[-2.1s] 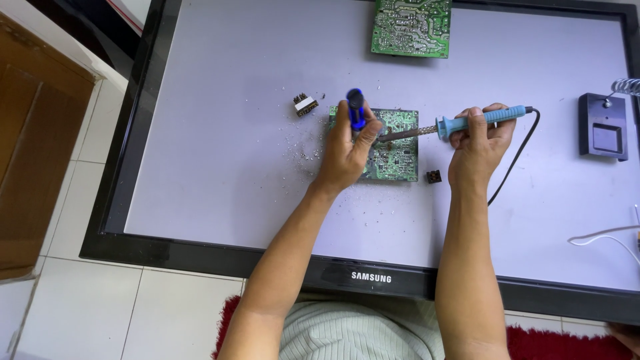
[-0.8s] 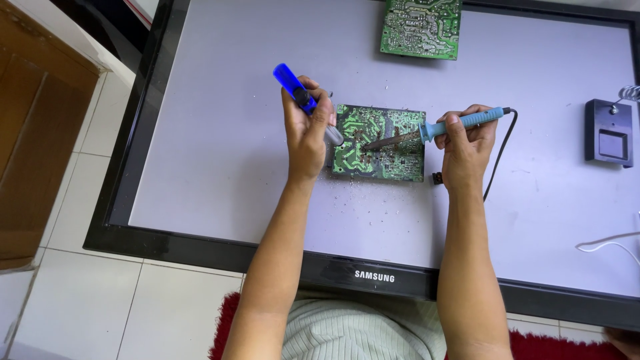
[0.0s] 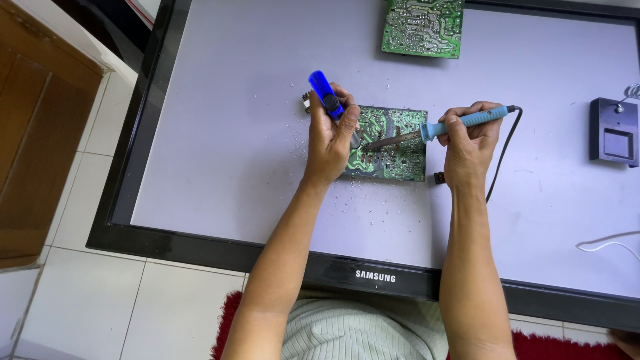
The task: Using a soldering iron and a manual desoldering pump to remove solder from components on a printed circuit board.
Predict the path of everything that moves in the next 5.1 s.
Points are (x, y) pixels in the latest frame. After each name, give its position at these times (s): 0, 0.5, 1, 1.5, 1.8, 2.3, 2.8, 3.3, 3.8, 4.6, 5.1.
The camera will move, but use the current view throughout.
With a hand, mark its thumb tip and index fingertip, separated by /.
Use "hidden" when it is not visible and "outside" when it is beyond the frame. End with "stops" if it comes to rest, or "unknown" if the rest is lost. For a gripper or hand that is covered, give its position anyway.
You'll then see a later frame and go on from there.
blue and silver desoldering pump: (336, 111) (339, 112) (340, 113) (342, 112) (343, 114) (343, 114) (356, 115) (303, 118) (307, 109) (325, 108) (344, 115)
left hand: (354, 107)/(346, 95) (359, 108)/(352, 96) (359, 109)/(352, 98) (362, 109)/(354, 99) (363, 109)/(355, 99) (362, 110)/(354, 99) (374, 115)/(368, 107) (292, 116)/(315, 126) (308, 96)/(323, 105) (344, 103)/(336, 91) (363, 113)/(355, 103)
right hand: (448, 115)/(471, 112) (447, 114)/(472, 110) (447, 118)/(472, 113) (447, 122)/(472, 118) (449, 121)/(475, 121) (465, 115)/(479, 125) (472, 116)/(488, 128) (463, 118)/(473, 128) (458, 120)/(473, 125) (445, 124)/(471, 122) (459, 118)/(475, 122)

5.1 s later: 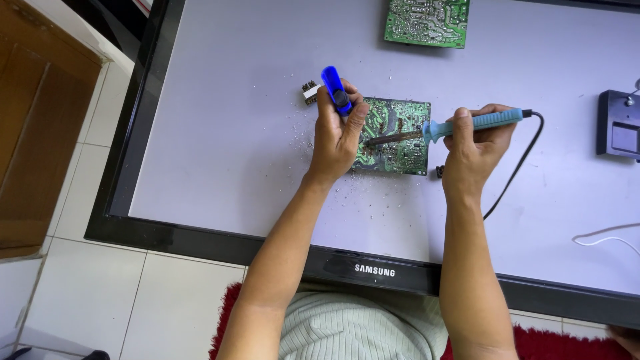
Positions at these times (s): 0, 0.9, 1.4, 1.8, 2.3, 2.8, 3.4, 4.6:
blue and silver desoldering pump: (344, 106) (325, 109) (313, 105) (309, 102) (306, 94) (308, 97) (326, 102) (346, 110)
left hand: (364, 104)/(356, 94) (336, 105)/(344, 109) (317, 91)/(336, 100) (311, 89)/(325, 84) (322, 89)/(314, 77) (324, 89)/(316, 77) (342, 98)/(333, 84) (366, 107)/(356, 92)

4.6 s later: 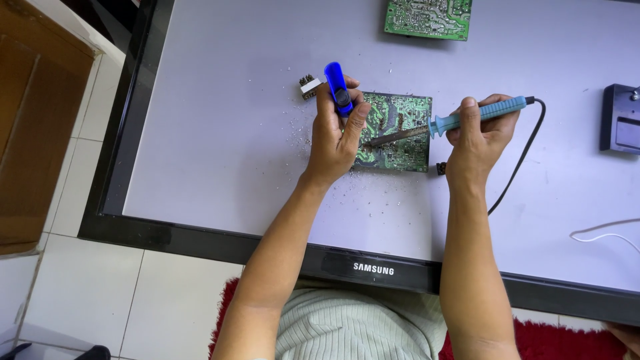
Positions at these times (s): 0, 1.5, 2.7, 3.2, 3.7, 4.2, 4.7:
blue and silver desoldering pump: (344, 106) (303, 103) (328, 104) (325, 103) (324, 104) (321, 103) (319, 101)
left hand: (365, 104)/(355, 88) (303, 87)/(322, 87) (346, 102)/(339, 85) (345, 102)/(335, 84) (343, 103)/(333, 85) (340, 101)/(330, 85) (337, 96)/(330, 83)
right hand: (471, 99)/(485, 103) (464, 105)/(480, 109) (473, 99)/(478, 109) (473, 111)/(486, 112) (473, 117)/(484, 112) stops

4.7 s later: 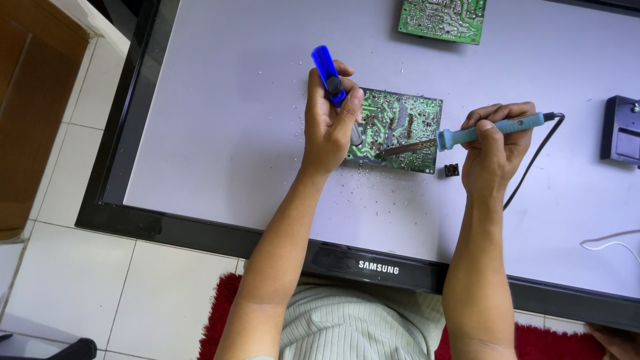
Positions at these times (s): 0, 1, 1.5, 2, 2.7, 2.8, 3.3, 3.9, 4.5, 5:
light blue soldering iron: (456, 138) (437, 120) (416, 122) (442, 136) (463, 129) (463, 129) (461, 130) (460, 133) stops
blue and silver desoldering pump: (338, 96) (334, 120) (326, 98) (350, 99) (365, 110) (370, 111) (363, 110) (317, 112) (323, 101) (348, 99)
left hand: (358, 93)/(350, 78) (351, 114)/(350, 107) (339, 78)/(331, 75) (369, 91)/(359, 84) (387, 109)/(377, 96) (390, 112)/(381, 97) (383, 109)/(379, 100) (306, 90)/(330, 116) (327, 88)/(339, 84) (367, 92)/(356, 79)
right hand: (483, 122)/(498, 119) (439, 103)/(458, 100) (409, 111)/(432, 108) (444, 128)/(457, 118) (491, 104)/(500, 113) (492, 105)/(501, 113) (486, 110)/(496, 114) (480, 125)/(494, 114) (478, 131)/(497, 114) (479, 133)/(495, 111)

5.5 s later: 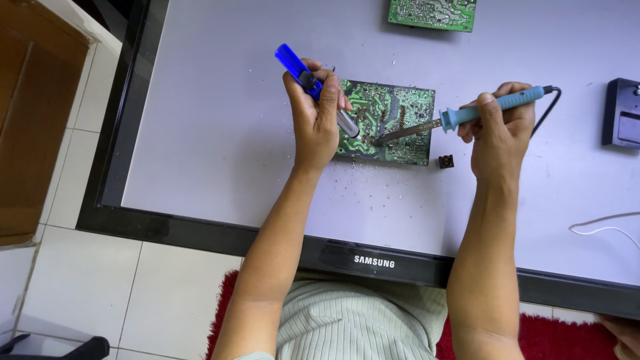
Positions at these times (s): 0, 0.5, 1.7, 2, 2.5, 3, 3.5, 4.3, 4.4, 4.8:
blue and silver desoldering pump: (318, 92) (315, 103) (328, 91) (343, 100) (353, 102) (361, 108) (298, 107) (303, 96) (316, 96) (347, 105)
left hand: (332, 80)/(321, 72) (326, 83)/(318, 80) (339, 83)/(337, 68) (359, 92)/(354, 79) (371, 100)/(363, 88) (377, 106)/(375, 94) (268, 89)/(306, 117) (308, 88)/(313, 80) (339, 94)/(324, 76) (369, 104)/(358, 88)
right hand: (484, 95)/(500, 98) (478, 93)/(494, 99) (474, 91)/(488, 105) (474, 93)/(486, 106) (487, 97)/(502, 102) (492, 99)/(506, 102) (481, 101)/(498, 99) (475, 114)/(496, 99) (476, 115)/(496, 99) (478, 95)/(495, 97)

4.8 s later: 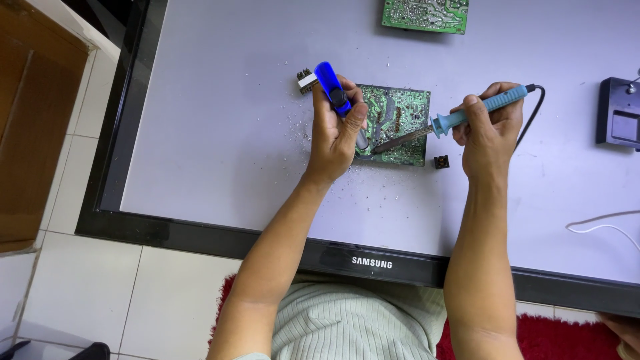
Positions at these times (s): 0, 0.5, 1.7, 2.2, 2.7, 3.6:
blue and silver desoldering pump: (342, 106) (356, 111) (297, 110) (301, 97) (315, 117) (319, 122)
left hand: (363, 105)/(352, 90) (376, 112)/(367, 100) (288, 94)/(310, 113) (301, 82)/(319, 78) (333, 101)/(330, 93) (336, 109)/(332, 96)
right hand: (471, 95)/(489, 96) (486, 93)/(503, 98) (475, 90)/(488, 102) (476, 100)/(488, 110) (480, 100)/(493, 98) (462, 105)/(486, 94)

